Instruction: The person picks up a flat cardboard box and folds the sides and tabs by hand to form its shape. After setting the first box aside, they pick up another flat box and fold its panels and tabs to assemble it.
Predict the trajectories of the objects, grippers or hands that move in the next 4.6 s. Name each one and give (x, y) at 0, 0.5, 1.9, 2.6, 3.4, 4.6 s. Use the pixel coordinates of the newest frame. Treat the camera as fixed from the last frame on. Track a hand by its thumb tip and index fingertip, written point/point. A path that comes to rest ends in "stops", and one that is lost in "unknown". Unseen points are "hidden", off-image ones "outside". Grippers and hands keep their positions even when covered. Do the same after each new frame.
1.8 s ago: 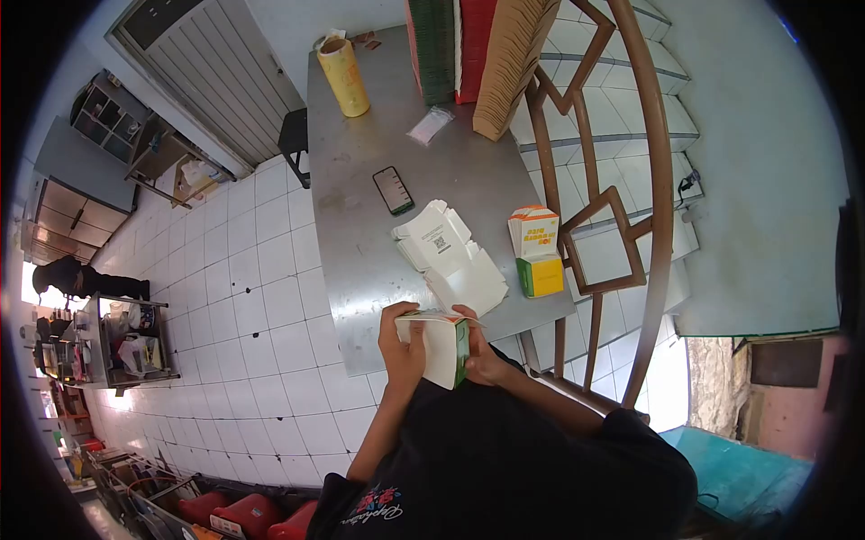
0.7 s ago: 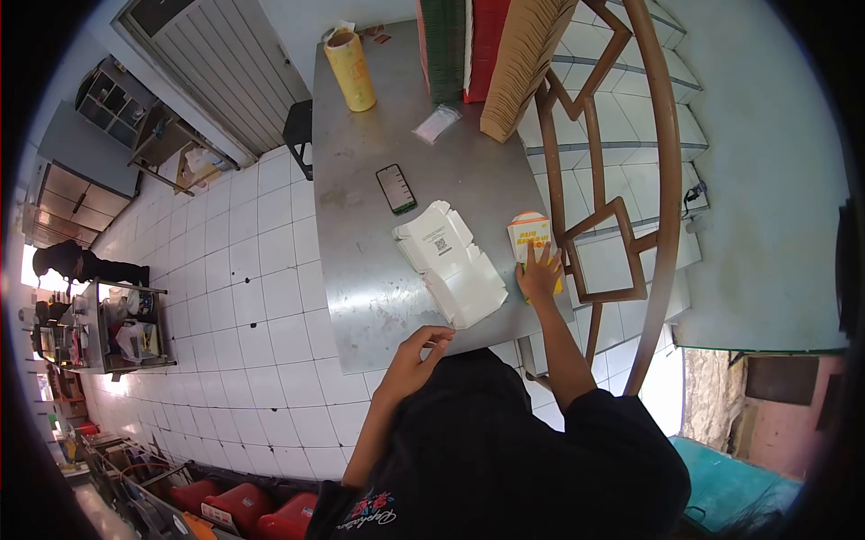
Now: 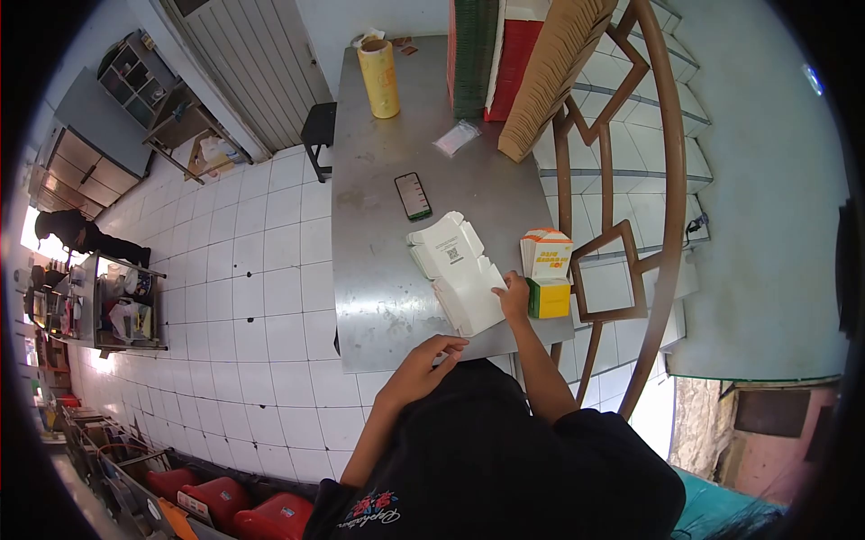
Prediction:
yellow, green and orange cardboard food box: (459, 273) (459, 274) (403, 247) (369, 256) (353, 279) (353, 300)
left hand: (458, 352)/(463, 339) (450, 353)/(456, 339) (429, 324)/(431, 306) (436, 337)/(414, 296) (419, 324)/(415, 319) (431, 336)/(428, 329)
right hand: (495, 285)/(503, 277) (500, 282)/(509, 278) (443, 319)/(444, 312) (433, 325)/(433, 317) (433, 330)/(433, 323) (435, 338)/(434, 333)

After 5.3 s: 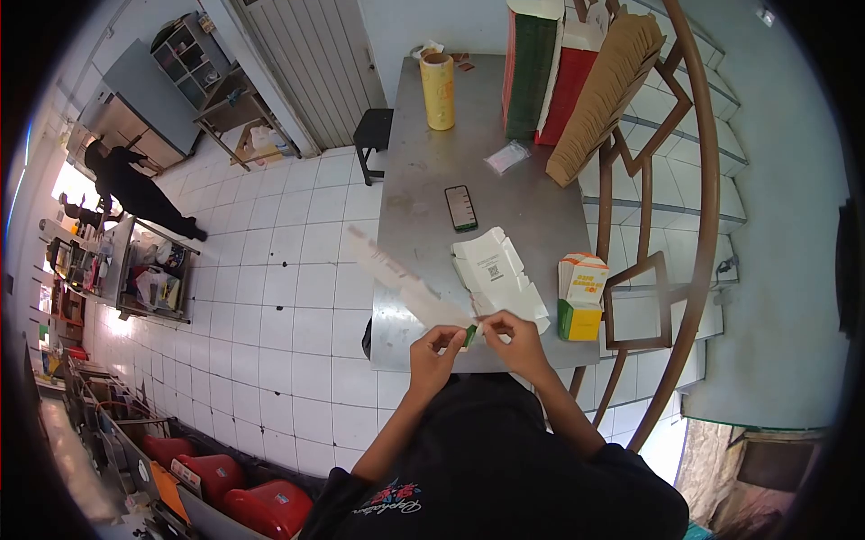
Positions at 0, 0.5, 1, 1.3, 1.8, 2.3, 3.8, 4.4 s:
yellow, green and orange cardboard food box: (414, 288) (483, 244) (454, 261) (444, 272) (438, 267) (402, 294) (413, 289) (426, 309)
left hand: (463, 330)/(462, 328) (476, 341)/(470, 329) (466, 333)/(467, 332) (473, 335)/(472, 337) (474, 341)/(471, 338) (462, 336)/(457, 328) (468, 329)/(467, 321) (424, 305)/(443, 315)
right hand: (483, 327)/(483, 322) (488, 325)/(493, 320) (489, 336)/(492, 331) (484, 334)/(486, 331) (480, 339)/(482, 337) (467, 349)/(465, 343) (461, 339)/(463, 320) (475, 335)/(465, 327)

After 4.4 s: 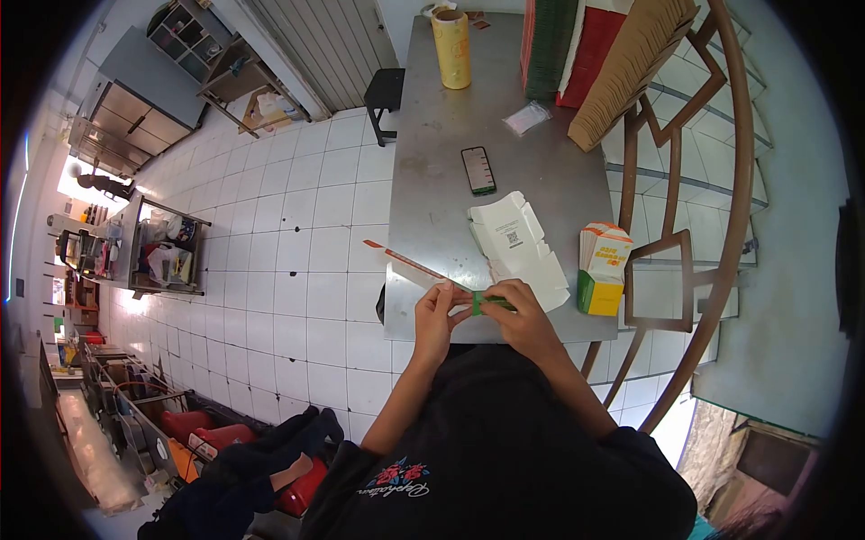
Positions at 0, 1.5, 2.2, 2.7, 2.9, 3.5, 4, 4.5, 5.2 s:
yellow, green and orange cardboard food box: (443, 282) (415, 315) (418, 314) (418, 296) (433, 297) (471, 296) (477, 308) (470, 298) (457, 300)
left hand: (441, 278)/(461, 289) (462, 319)/(464, 305) (461, 311)/(460, 295) (470, 307)/(466, 290) (481, 325)/(480, 305) (454, 293)/(445, 285) (483, 307)/(479, 294) (484, 307)/(480, 294) (477, 305)/(470, 294)
right hand: (495, 311)/(485, 303) (486, 313)/(482, 306) (486, 309)/(476, 293) (465, 328)/(456, 302) (452, 347)/(444, 333) (496, 303)/(491, 291) (492, 300)/(494, 295) (490, 309)/(493, 300) (485, 320)/(488, 308)

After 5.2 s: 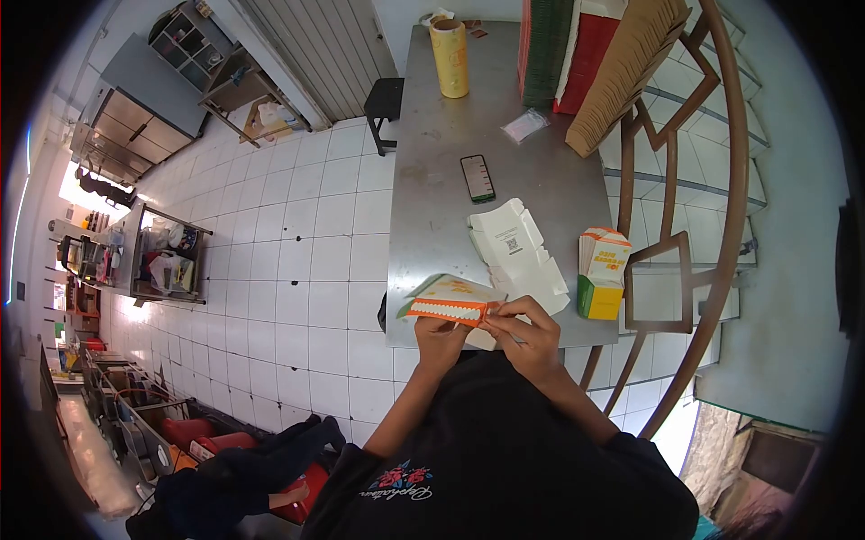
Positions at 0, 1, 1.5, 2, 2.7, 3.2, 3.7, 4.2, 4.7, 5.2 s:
yellow, green and orange cardboard food box: (457, 305) (469, 270) (443, 288) (423, 315) (421, 321) (417, 309) (451, 266) (459, 321) (451, 303) (454, 270)
left hand: (476, 310)/(470, 299) (493, 337)/(498, 338) (512, 332)/(500, 317) (486, 312)/(481, 302) (483, 317)/(479, 304) (473, 316)/(470, 302) (485, 315)/(487, 299) (495, 320)/(483, 303) (490, 313)/(487, 306) (484, 307)/(476, 299)
right hand: (484, 324)/(488, 312) (510, 294)/(512, 277) (502, 295)/(511, 293) (498, 306)/(501, 301) (492, 318)/(493, 310) (488, 311)/(490, 306) (487, 311)/(492, 295) (488, 310)/(492, 302) (502, 303)/(501, 296) (503, 298)/(508, 293)

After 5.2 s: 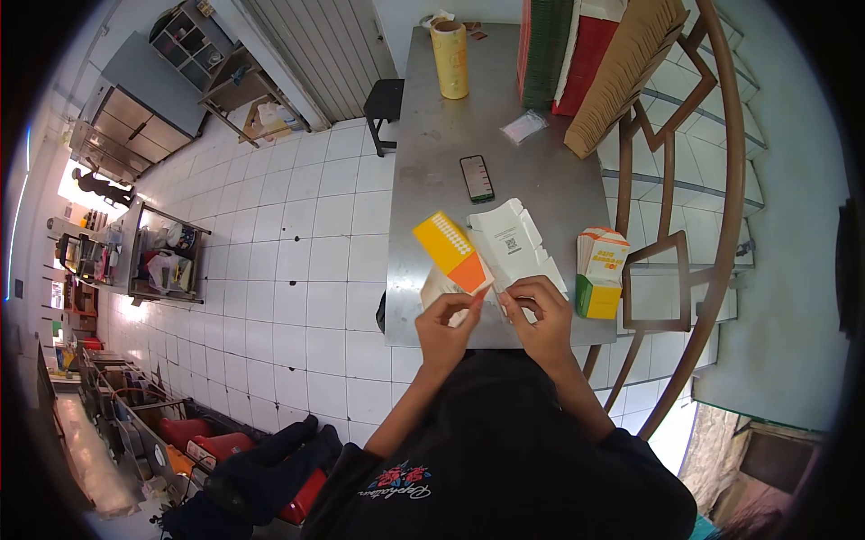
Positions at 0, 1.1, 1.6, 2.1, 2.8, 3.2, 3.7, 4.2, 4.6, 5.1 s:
yellow, green and orange cardboard food box: (454, 267) (451, 307) (436, 298) (462, 322) (454, 323) (462, 316) (457, 310) (447, 311) (464, 285) (510, 327)
left hand: (484, 305)/(475, 297) (483, 313)/(479, 291) (471, 303)/(465, 287) (482, 319)/(478, 291) (477, 312)/(469, 298) (489, 325)/(472, 299) (471, 314)/(464, 304) (467, 315)/(470, 307) (481, 313)/(480, 306) (483, 341)/(508, 337)
right hand: (503, 295)/(508, 290) (496, 308)/(497, 302) (482, 315)/(480, 301) (485, 312)/(480, 299) (483, 318)/(481, 301) (490, 320)/(487, 311) (499, 321)/(488, 313) (483, 332)/(483, 320) (490, 314)/(503, 304) (517, 275)/(511, 275)

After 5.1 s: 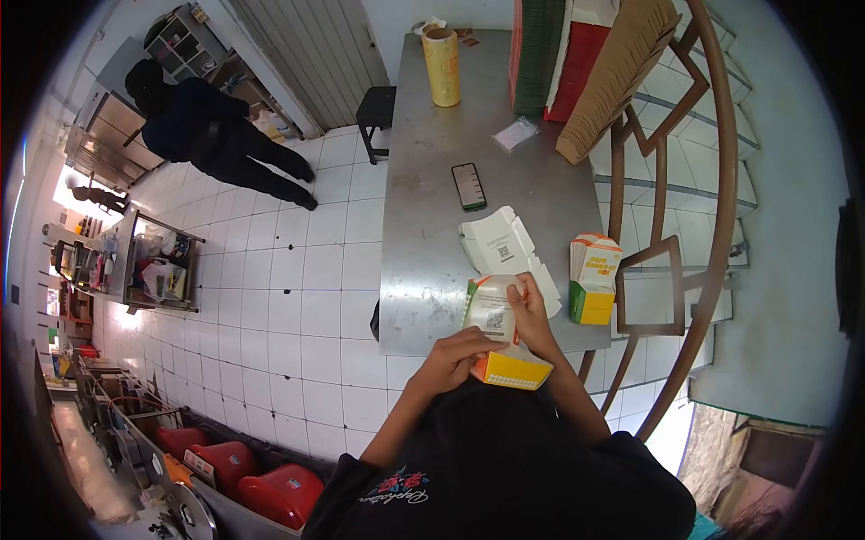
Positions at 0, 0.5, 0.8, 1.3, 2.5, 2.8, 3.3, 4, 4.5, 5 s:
yellow, green and orange cardboard food box: (503, 335) (481, 358) (501, 331) (504, 325) (487, 336) (505, 338) (605, 303) (594, 272) stops
left hand: (476, 349)/(501, 345) (436, 299)/(440, 319) (471, 302)/(484, 307) (486, 320)/(480, 298) (450, 320)/(470, 309) (477, 310)/(480, 302) (501, 327)/(506, 305) (504, 344)/(512, 331) (499, 351)/(507, 337) (497, 342)/(504, 326)
right hand: (509, 283)/(504, 283) (468, 313)/(483, 311) (501, 279)/(507, 282) (549, 271)/(540, 261) (495, 352)/(495, 284) (527, 343)/(516, 293) (590, 311)/(633, 290) (565, 288)/(579, 264) (547, 283)/(554, 280) (548, 284)/(552, 281)

